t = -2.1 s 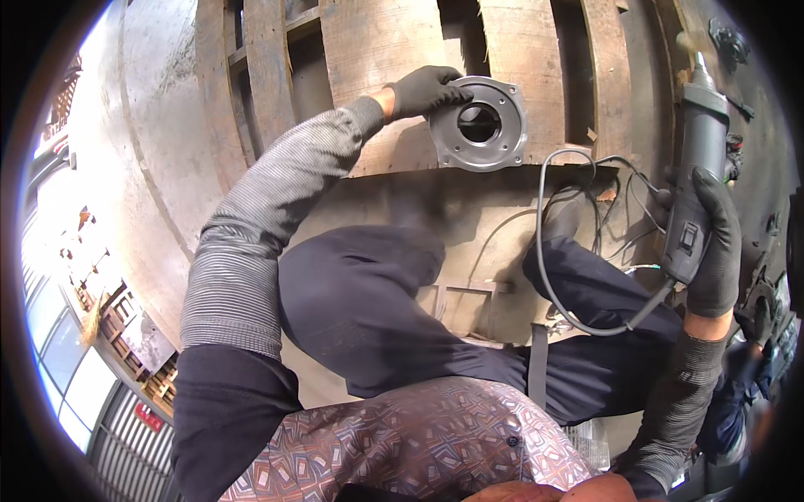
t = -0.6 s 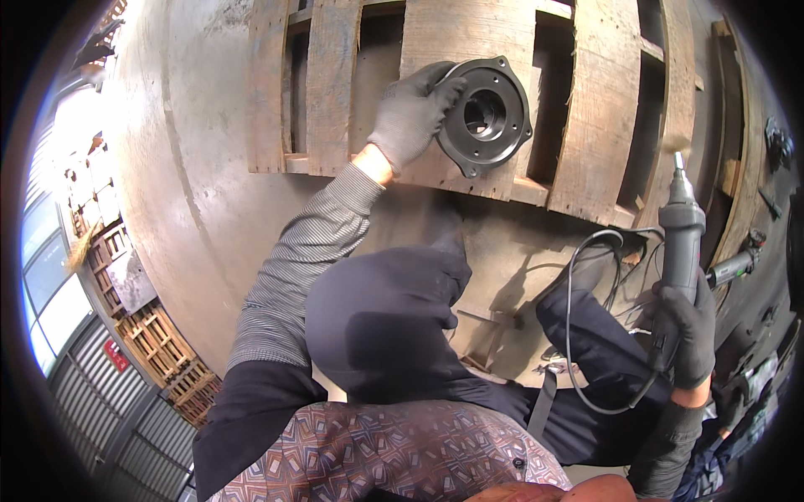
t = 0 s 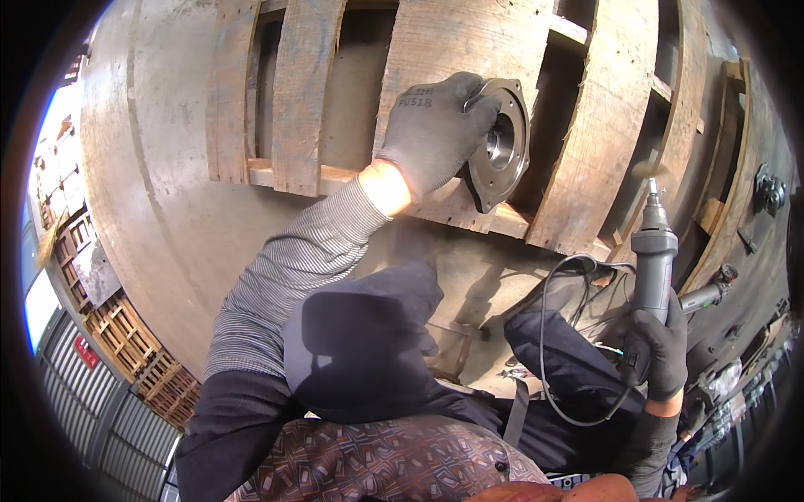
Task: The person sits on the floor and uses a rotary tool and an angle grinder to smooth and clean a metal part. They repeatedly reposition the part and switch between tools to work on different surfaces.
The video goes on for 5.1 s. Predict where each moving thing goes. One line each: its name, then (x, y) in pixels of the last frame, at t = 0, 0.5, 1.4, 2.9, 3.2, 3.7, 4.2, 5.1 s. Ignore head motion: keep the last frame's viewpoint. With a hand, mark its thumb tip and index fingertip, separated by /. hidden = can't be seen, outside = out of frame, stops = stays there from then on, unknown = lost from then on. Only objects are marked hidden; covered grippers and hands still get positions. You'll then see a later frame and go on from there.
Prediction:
dark cast metal flanged housing: (492, 142) (498, 139) (435, 111) (546, 158) (553, 180) (521, 162) (515, 154) (442, 139)
gray corded rotary tool with wire brush: (651, 286) (648, 275) (654, 330) (683, 340) (682, 344) (675, 341) (671, 339) (661, 333)
left hand: (487, 111)/(475, 98) (495, 89)/(481, 94) (386, 103)/(381, 84) (537, 177)/(575, 173) (543, 192)/(577, 199) (490, 169)/(530, 175) (500, 182)/(503, 167) (466, 158)/(445, 165)
right hand: (640, 314)/(644, 287) (639, 307)/(643, 275) (656, 350)/(643, 321) (686, 350)/(669, 326) (687, 352)/(669, 328) (679, 349)/(667, 324) (674, 348)/(659, 324) (661, 348)/(651, 308)

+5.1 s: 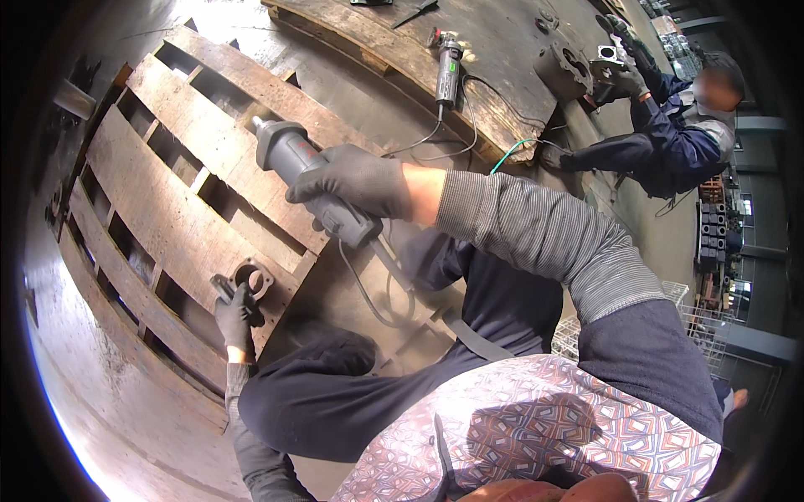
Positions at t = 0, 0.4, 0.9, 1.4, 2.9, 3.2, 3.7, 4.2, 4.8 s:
dark cast metal flanged housing: (246, 286) (270, 230) (292, 212) (280, 218) (274, 226) stops
gray corded rotary tool with wire brush: (314, 179) (329, 164) (338, 159) (339, 202) (315, 180) (304, 178) (300, 166) (292, 168) (302, 160)
left hand: (241, 282)/(245, 295) (262, 231)/(269, 247) (282, 214)/(290, 219) (248, 225)/(268, 235) (280, 187)/(311, 167) (271, 192)/(312, 173) (276, 182)/(314, 164) (271, 183)/(327, 166) (298, 169)/(335, 169)
right hand: (293, 194)/(304, 187) (311, 165)/(317, 165) (330, 158)/(329, 164) (332, 200)/(337, 207) (309, 223)/(275, 168) (297, 220)/(264, 171) (288, 202)/(257, 154) (283, 199)/(256, 153) (278, 194)/(255, 147)

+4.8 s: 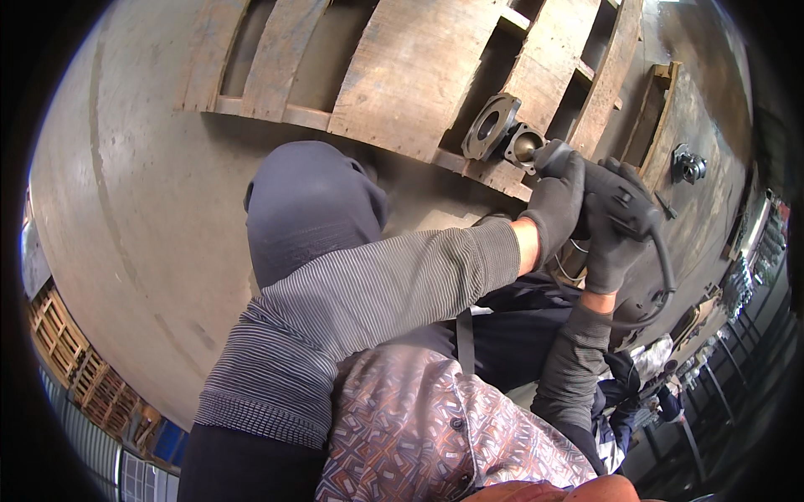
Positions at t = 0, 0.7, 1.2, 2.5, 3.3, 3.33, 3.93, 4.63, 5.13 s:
gray corded rotary tool with wire brush: (595, 188) (604, 193) (605, 191) (598, 181) (589, 177) (591, 178) (603, 186) (649, 231) (642, 261)
left hand: (574, 169)/(561, 188) (596, 174)/(576, 197) (591, 160)/(586, 211) (595, 161)/(592, 212) (584, 162)/(588, 204) (584, 161)/(588, 203) (587, 163)/(592, 202) (643, 211)/(645, 233) (656, 280)/(651, 290)
right hand: (591, 197)/(626, 165) (596, 199)/(633, 170) (599, 193)/(634, 166) (599, 188)/(631, 165) (590, 185)/(621, 165) (591, 185)/(622, 165) (595, 186)/(627, 166) (642, 249)/(680, 241) (646, 278)/(665, 254)

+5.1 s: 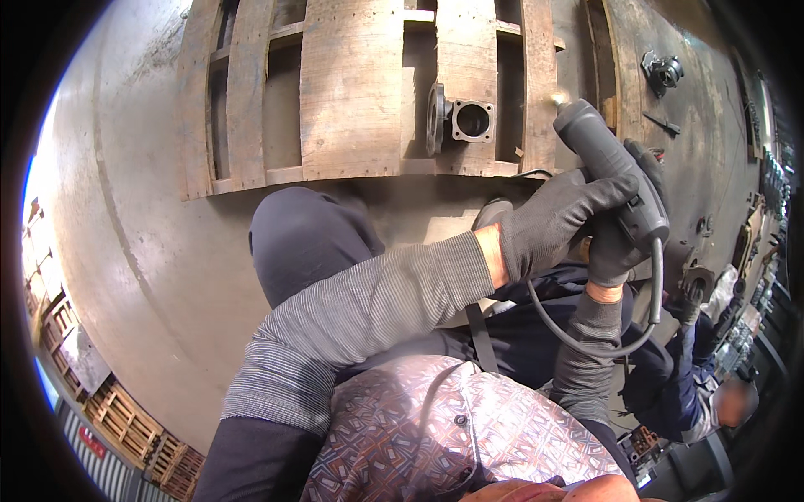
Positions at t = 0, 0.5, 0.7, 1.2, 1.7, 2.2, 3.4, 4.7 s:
dark cast metal flanged housing: (460, 120) (460, 120) (460, 120) (464, 127) (457, 133) (468, 137) (445, 154) (460, 135)
gray corded rotary tool with wire brush: (613, 168) (609, 156) (604, 143) (620, 126) (639, 127) (637, 138) (615, 142) (614, 153)
left hand: (628, 176)/(641, 196) (627, 170)/(633, 177) (624, 151)/(615, 160) (448, 110)/(436, 124) (435, 111)/(436, 126) (427, 104)/(455, 112) (445, 167)/(431, 139) (435, 145)/(439, 137)
right hand: (629, 186)/(644, 151) (608, 169)/(637, 137) (590, 157)/(631, 126) (623, 131)/(645, 113) (652, 133)/(658, 120) (644, 158)/(657, 134) (630, 146)/(643, 128) (617, 158)/(637, 133)

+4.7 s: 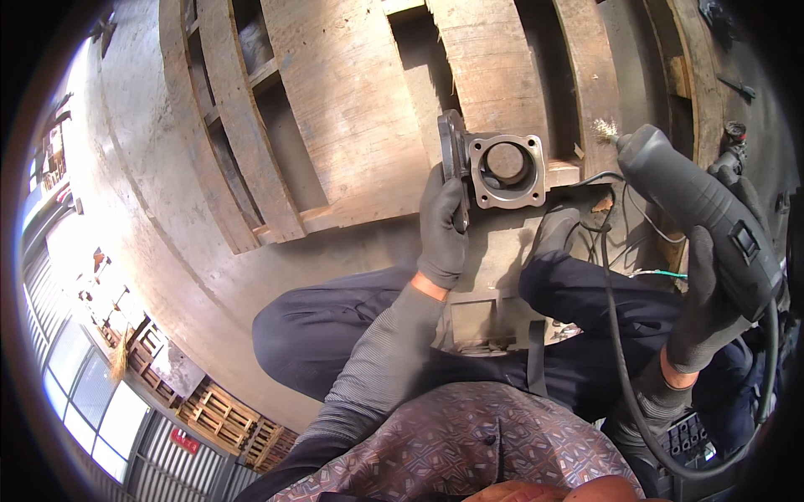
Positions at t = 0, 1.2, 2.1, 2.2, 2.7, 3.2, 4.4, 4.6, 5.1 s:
dark cast metal flanged housing: (492, 168) (499, 139) stops
gray corded rotary tool with wire brush: (700, 211) (652, 269) (633, 268) (624, 266) (596, 226) (582, 199) (601, 192) (609, 197) (578, 191)
left hand: (461, 192)/(467, 173) (615, 277)/(655, 271) (638, 302)/(669, 291) (629, 305)/(662, 291) (598, 241)/(634, 229) (596, 206)/(634, 192) (607, 216)/(652, 211) (625, 224)/(660, 217) (606, 204)/(644, 207)
right hand: (703, 222)/(734, 179) (619, 285)/(703, 232) (657, 299)/(683, 218) (644, 289)/(677, 215) (586, 250)/(634, 179) (580, 217)/(619, 151) (692, 206)/(641, 127) (683, 212)/(649, 138) (634, 216)/(623, 136)

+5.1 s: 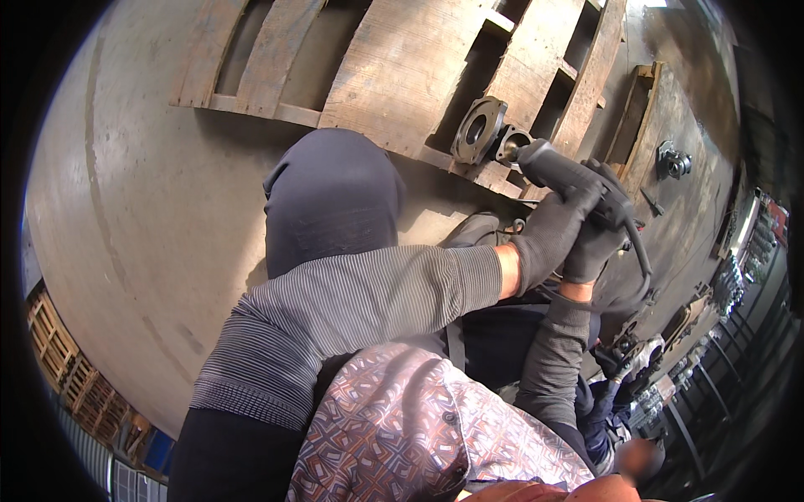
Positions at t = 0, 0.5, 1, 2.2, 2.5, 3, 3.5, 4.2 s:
dark cast metal flanged housing: (492, 137) (492, 137) (492, 137) (488, 133) (492, 122) (488, 153) (501, 137) (505, 145)
gray corded rotary tool with wire brush: (574, 179) (576, 180) (581, 182) (651, 244) (651, 245) (648, 246) (642, 239) (601, 201)
left hand: (597, 187)/(604, 203) (600, 187)/(606, 201) (599, 187)/(605, 200) (460, 159)/(458, 129) (472, 136)/(463, 122) (504, 103)/(498, 127) (508, 128)/(489, 114) (531, 173)/(517, 195)
right hand: (609, 197)/(605, 167) (578, 188)/(605, 165) (590, 193)/(608, 169) (653, 259)/(665, 251) (657, 262)/(662, 248) (654, 261)/(659, 249) (646, 250)/(663, 245) (596, 202)/(627, 189)

